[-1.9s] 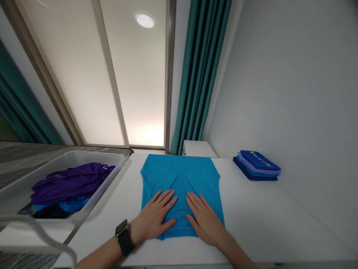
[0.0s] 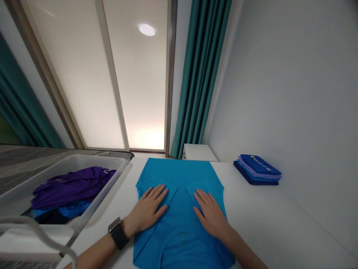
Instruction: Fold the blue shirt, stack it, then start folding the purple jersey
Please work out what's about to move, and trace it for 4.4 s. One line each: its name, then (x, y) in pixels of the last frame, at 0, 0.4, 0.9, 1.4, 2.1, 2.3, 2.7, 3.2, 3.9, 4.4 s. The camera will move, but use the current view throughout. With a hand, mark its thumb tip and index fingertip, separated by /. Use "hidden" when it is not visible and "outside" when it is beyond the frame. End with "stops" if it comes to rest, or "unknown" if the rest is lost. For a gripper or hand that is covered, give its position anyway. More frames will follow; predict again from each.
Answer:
left hand: (165, 208)/(169, 190) (160, 193)/(162, 180) (159, 201)/(161, 186) (160, 189)/(160, 178) unknown
right hand: (194, 207)/(193, 193) (199, 194)/(200, 183) unknown

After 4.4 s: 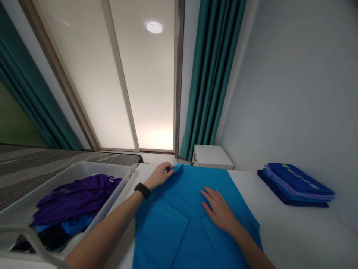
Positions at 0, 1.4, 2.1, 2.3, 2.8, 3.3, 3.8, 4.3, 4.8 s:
left hand: (173, 171)/(173, 171) (177, 171)/(176, 171) (191, 183)/(191, 184) (191, 183)/(191, 185) (191, 183)/(191, 185) (191, 183)/(192, 185) (191, 183)/(192, 185) (191, 183)/(192, 185) (185, 178)/(186, 178)
right hand: (202, 202)/(200, 192) (203, 202)/(200, 191) (205, 201)/(201, 189) (209, 194)/(204, 185) (230, 171)/(225, 166) (226, 170)/(221, 168) (224, 175)/(219, 174) (227, 182)/(223, 183) (222, 172)/(221, 171)

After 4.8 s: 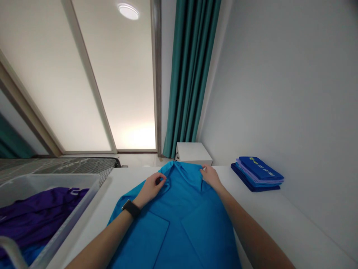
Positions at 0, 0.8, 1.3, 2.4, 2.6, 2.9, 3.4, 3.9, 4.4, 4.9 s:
bright blue shirt: (176, 219) (174, 205) (175, 213) (174, 213) (174, 213) (174, 213) (173, 214) (173, 214) (174, 216) (174, 218)
left hand: (165, 180)/(166, 180) (135, 148)/(138, 146) (134, 166)/(135, 167) (131, 180)/(134, 177) (131, 179)/(134, 178) (131, 179)/(132, 178) (129, 182)/(128, 182) (131, 176)/(131, 176) (127, 180)/(127, 179) (128, 184)/(128, 184)
right hand: (201, 170)/(200, 169) (208, 151)/(207, 151) (210, 168)/(208, 169) (209, 179)/(206, 177) (208, 179)/(207, 178) (211, 181)/(207, 177) (214, 182)/(210, 179) (209, 178)/(208, 173) (214, 179)/(211, 175) (213, 182)/(210, 180)

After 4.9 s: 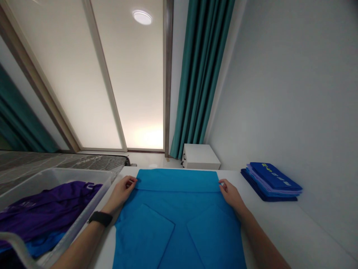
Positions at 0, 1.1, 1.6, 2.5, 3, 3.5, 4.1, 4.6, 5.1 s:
left hand: (137, 182)/(137, 182) (138, 184)/(138, 183) (134, 180)/(136, 180) (132, 180)/(135, 181) (139, 173)/(142, 170) (139, 171)/(142, 171) (141, 167)/(141, 173) (141, 168)/(141, 172) (140, 170)/(141, 169)
right hand: (220, 186)/(218, 184) (221, 188)/(219, 186) (188, 189)/(183, 188) (147, 182)/(142, 173) (147, 185)/(142, 176) (141, 198)/(133, 190) (137, 203)/(136, 191) unknown

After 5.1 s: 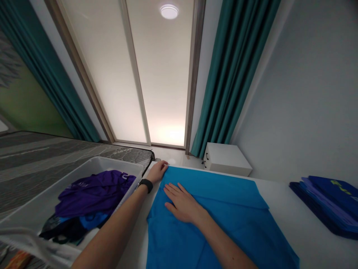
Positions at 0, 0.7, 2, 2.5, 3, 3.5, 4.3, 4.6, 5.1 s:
bright blue shirt: (213, 224) (213, 227) (214, 229) (214, 229) (214, 229) (214, 229) (214, 229) (214, 233) (215, 234)
left hand: (167, 166)/(168, 165) (165, 168)/(168, 167) (171, 178)/(174, 168) (172, 178)/(174, 169) (173, 177)/(174, 168) (173, 177)/(174, 168) (166, 173)/(167, 170) (165, 179)/(166, 175) (162, 178)/(165, 177)
right hand: (165, 203)/(163, 188) (168, 202)/(170, 185) (182, 187)/(184, 174) (179, 178)/(183, 168) (213, 183)/(216, 173) (226, 185)/(228, 175) (243, 196)/(238, 187) (264, 199)/(260, 194) (266, 198)/(259, 191)

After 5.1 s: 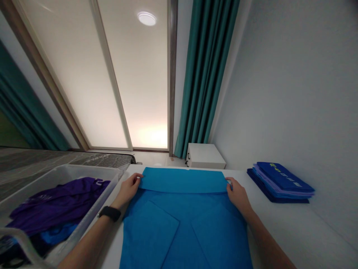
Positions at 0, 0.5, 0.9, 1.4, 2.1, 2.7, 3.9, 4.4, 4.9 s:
bright blue shirt: (185, 220) (185, 220) (185, 221) (184, 221) (182, 210) (181, 208) (181, 209) (181, 212) (181, 214)
left hand: (139, 179)/(142, 178) (140, 183)/(141, 183) (139, 185)/(141, 184) (159, 185)/(162, 180) (214, 169)/(218, 171) (219, 172)/(221, 174) (222, 180)/(220, 172) (218, 179)/(217, 171) (208, 180)/(207, 171)
right hand: (228, 184)/(224, 180) (227, 188)/(223, 184) (227, 188)/(224, 184) (226, 188)/(223, 185) (229, 186)/(226, 181) (230, 189)/(227, 187) (229, 189)/(230, 192) (232, 186)/(230, 189) (230, 185)/(228, 183)

